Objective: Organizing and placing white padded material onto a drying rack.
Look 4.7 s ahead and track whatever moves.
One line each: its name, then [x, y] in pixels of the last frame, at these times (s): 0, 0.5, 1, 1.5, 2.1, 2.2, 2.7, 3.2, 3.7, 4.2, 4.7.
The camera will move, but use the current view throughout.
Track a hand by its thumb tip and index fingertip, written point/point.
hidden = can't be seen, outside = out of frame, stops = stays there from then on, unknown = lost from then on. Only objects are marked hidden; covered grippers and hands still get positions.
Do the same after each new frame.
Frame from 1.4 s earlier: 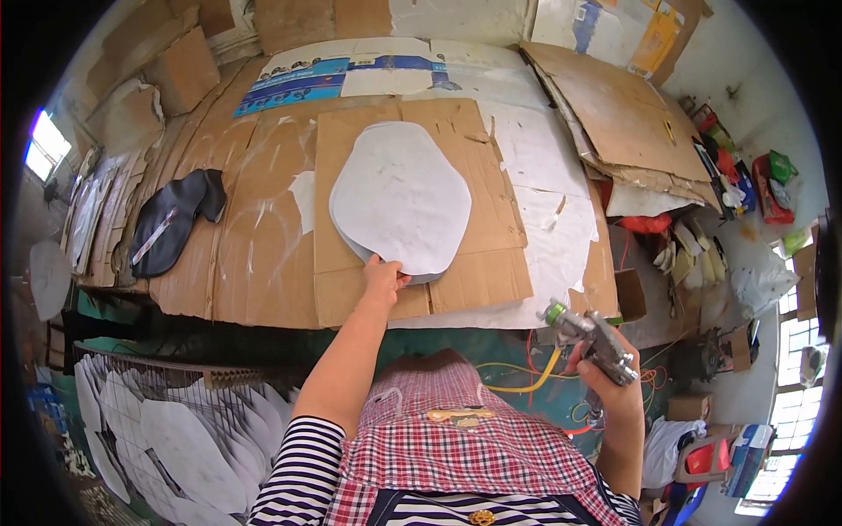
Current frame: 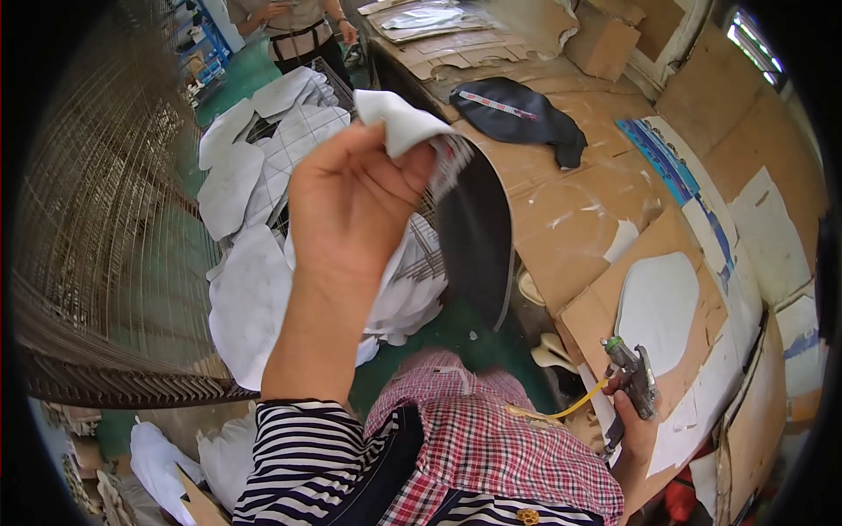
metal spray gun: [633, 375] [605, 370] [575, 340] [585, 364] [653, 478] [668, 478] [661, 489] [644, 502] [667, 489] [657, 497] [635, 505]
white pad with black backing: [460, 210] [319, 112] [304, 138] [319, 140] [332, 144] stops
left hand: [354, 130]/[385, 104] [273, 44]/[284, 39] [247, 175]/[251, 173] [289, 181]/[284, 180] [491, 212]/[489, 193] [527, 235]/[527, 213] [531, 283]/[533, 265] [533, 289]/[536, 278] [538, 299]/[541, 291] [544, 305]/[547, 298] [561, 301]/[564, 296]
right hand: [619, 393]/[626, 370] [585, 385]/[601, 358] [555, 359]/[571, 326] [565, 379]/[583, 352] [640, 476]/[659, 462] [651, 477]/[669, 465] [649, 488]/[665, 475] [630, 508]/[650, 495] [654, 488]/[669, 477] [644, 498]/[661, 485] [619, 510]/[641, 493]

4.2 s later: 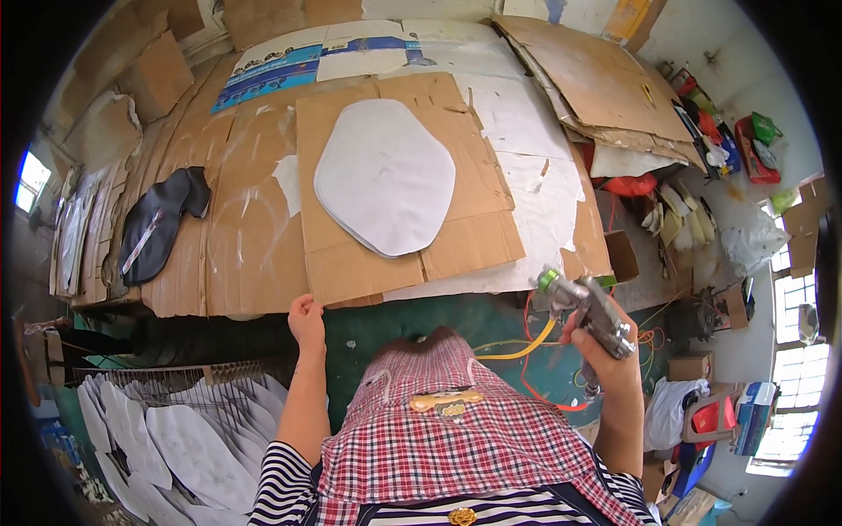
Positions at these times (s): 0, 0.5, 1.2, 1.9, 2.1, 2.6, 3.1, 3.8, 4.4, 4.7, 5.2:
metal spray gun: [589, 310] [579, 343] [578, 286] [585, 300] [602, 279] [591, 257] [587, 302] [590, 323] [590, 342] [595, 343] [574, 334]
white pad with black backing: [384, 176] [384, 176] [384, 176] [388, 174] [387, 176] [385, 173] [386, 174] [245, 208] [187, 281] [203, 287] [204, 286]
left hand: [317, 304]/[312, 297] [322, 282]/[320, 275] [366, 240]/[354, 233] [367, 230]/[363, 235] [368, 230]/[365, 230] [387, 236]/[378, 227] [389, 236]/[379, 229] [151, 247]/[156, 204] [109, 324]/[107, 277] [109, 321]/[107, 281] [120, 313]/[121, 280]
right hand: [574, 335]/[579, 292] [568, 370]/[568, 326] [563, 310]/[566, 272] [577, 327]/[575, 285] [587, 302]/[590, 263] [575, 281]/[577, 246] [575, 326]/[574, 284] [573, 350]/[578, 305] [576, 368]/[581, 323] [580, 371]/[587, 325] [558, 358]/[563, 314]

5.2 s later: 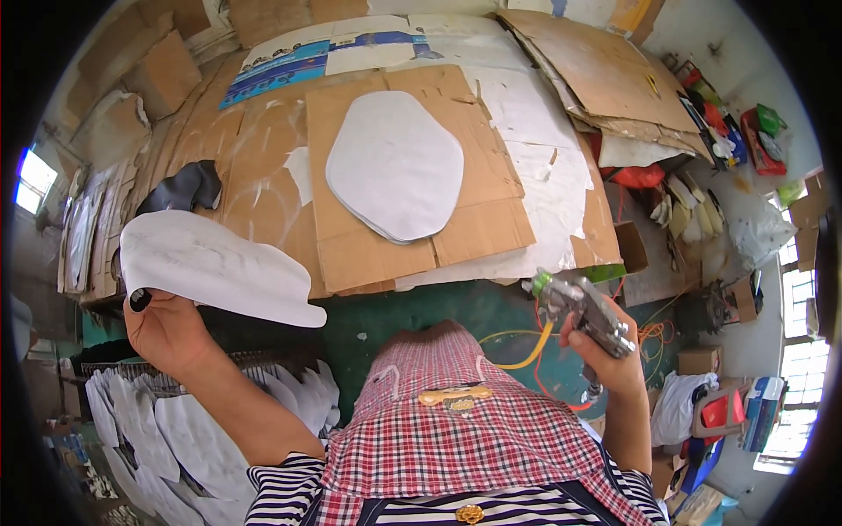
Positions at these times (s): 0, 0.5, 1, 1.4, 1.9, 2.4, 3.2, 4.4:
metal spray gun: [585, 312] [611, 297] [598, 319] [605, 294] [597, 307] [622, 325] [605, 312] [341, 290]
white pad with black backing: [217, 267] [216, 283] [231, 264] [233, 269] [224, 274] [229, 287] [221, 307] outside
left hand: [130, 296]/[132, 264] [130, 309]/[133, 272] [136, 293]/[141, 260] [136, 291]/[142, 259] [139, 287]/[144, 252] [144, 287]/[149, 258] [145, 305]/[148, 280] outside
right hand: [571, 336]/[574, 293] [594, 318]/[600, 282] [587, 343]/[591, 298] [587, 316]/[592, 278] [582, 332]/[588, 286] [603, 348]/[612, 305] [587, 331]/[592, 292] [368, 317]/[341, 294]

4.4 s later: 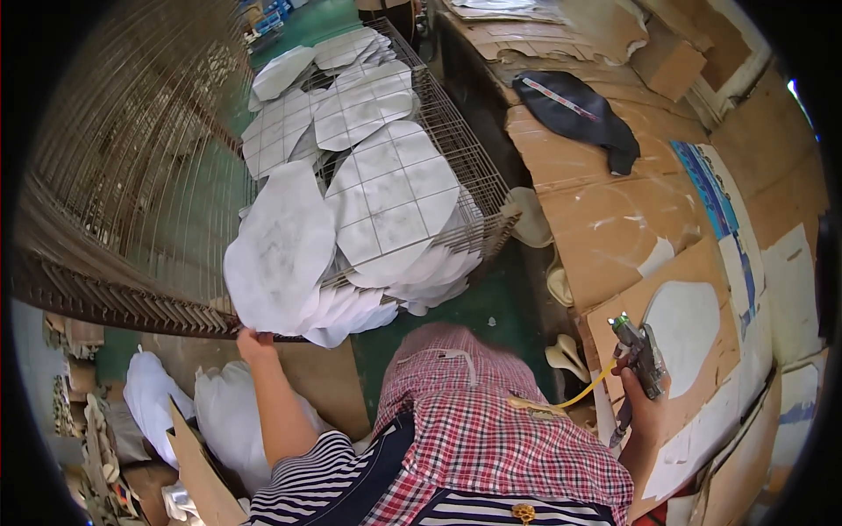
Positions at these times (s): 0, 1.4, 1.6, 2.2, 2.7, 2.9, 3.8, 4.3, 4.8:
metal spray gun: [639, 352] [611, 507] [610, 508] [618, 490] [642, 424] [641, 390] [643, 490] [632, 511] [649, 501]
white pad with black backing: [280, 247] [367, 229] stops
white pad with black backing: [683, 335] [673, 340] [674, 340] [666, 325] [591, 179] [485, 150] [407, 194] stops
left hand: [262, 312]/[261, 299] [628, 337]/[625, 331] [635, 331]/[632, 326] [661, 294]/[668, 288] [562, 142]/[571, 118] [425, 164]/[423, 136] [527, 205]/[526, 187] [624, 365]/[636, 353] [634, 366]/[649, 356]
right hand: [624, 375]/[634, 351] [598, 505]/[619, 501] [596, 505]/[618, 501] [602, 490]/[624, 484] [625, 432]/[643, 415] [624, 401]/[640, 379] [628, 488]/[651, 478] [618, 507]/[641, 501] [633, 502]/[657, 494]

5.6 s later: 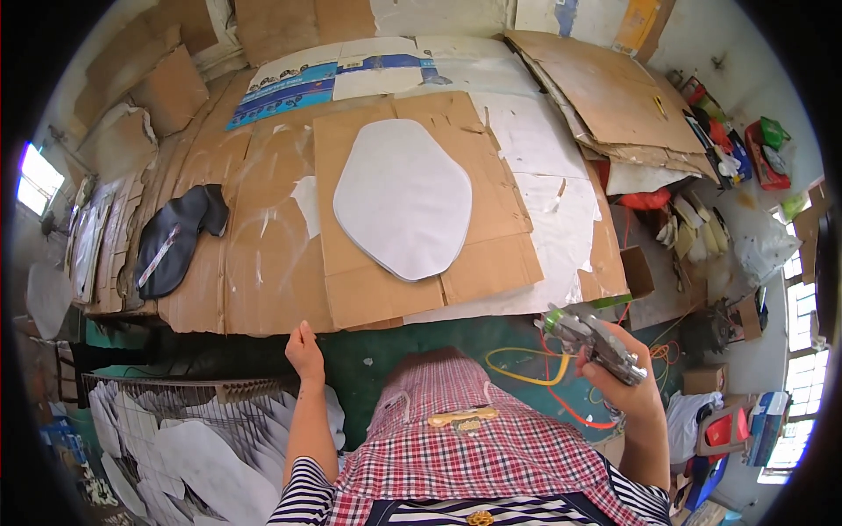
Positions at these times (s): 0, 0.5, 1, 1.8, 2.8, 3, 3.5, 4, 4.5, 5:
metal spray gun: [595, 343] [600, 348] [617, 362] [626, 353] [605, 341] [614, 314] [615, 329] [617, 301] [616, 302] [575, 312]
white pad with black backing: [403, 199] [403, 199] [403, 199] [403, 199] [403, 199] [405, 200] [403, 198] [404, 197] [397, 193] [344, 407]
left hand: [305, 322]/[310, 332] [313, 331]/[318, 339] [321, 336]/[318, 331] [324, 340]/[322, 334] [378, 271]/[372, 267] [386, 263]/[375, 262] [381, 260]/[378, 261] [392, 254]/[388, 250] [393, 246]/[385, 234] [182, 419]/[166, 368]
right hand: [584, 368]/[587, 325] [591, 370]/[595, 327] [604, 387]/[611, 344] [609, 380]/[617, 334] [592, 367]/[595, 323] [597, 340]/[601, 301] [604, 356]/[607, 313] [604, 328]/[605, 291] [602, 329]/[603, 293] [578, 349]/[567, 313]

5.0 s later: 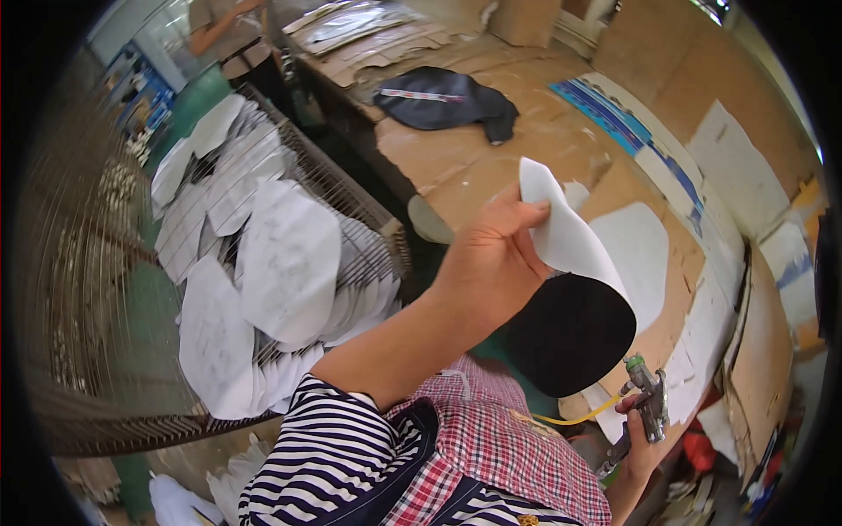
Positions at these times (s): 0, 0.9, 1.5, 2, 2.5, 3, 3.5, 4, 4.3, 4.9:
metal spray gun: [649, 394] [541, 334] [520, 324] [571, 361] [623, 426] [636, 406] [624, 431] [629, 446] [625, 456] [637, 415]
white pad with black backing: [576, 296] [177, 180] [189, 228] [241, 216] stops
left hand: [537, 203]/[551, 179] [122, 136]/[128, 121] [160, 274]/[163, 274] [491, 368]/[466, 376] [651, 470]/[645, 470] [557, 366]/[572, 354] [450, 315]/[453, 304] [455, 315]/[456, 306] stops
right hand: [633, 413]/[641, 394] [522, 357]/[537, 328] [501, 352]/[517, 309] [551, 376]/[576, 350] [603, 426]/[627, 412] [618, 412]/[641, 394] [607, 433]/[629, 414] [611, 446]/[633, 431] [607, 457]/[632, 441] [617, 417]/[639, 403]

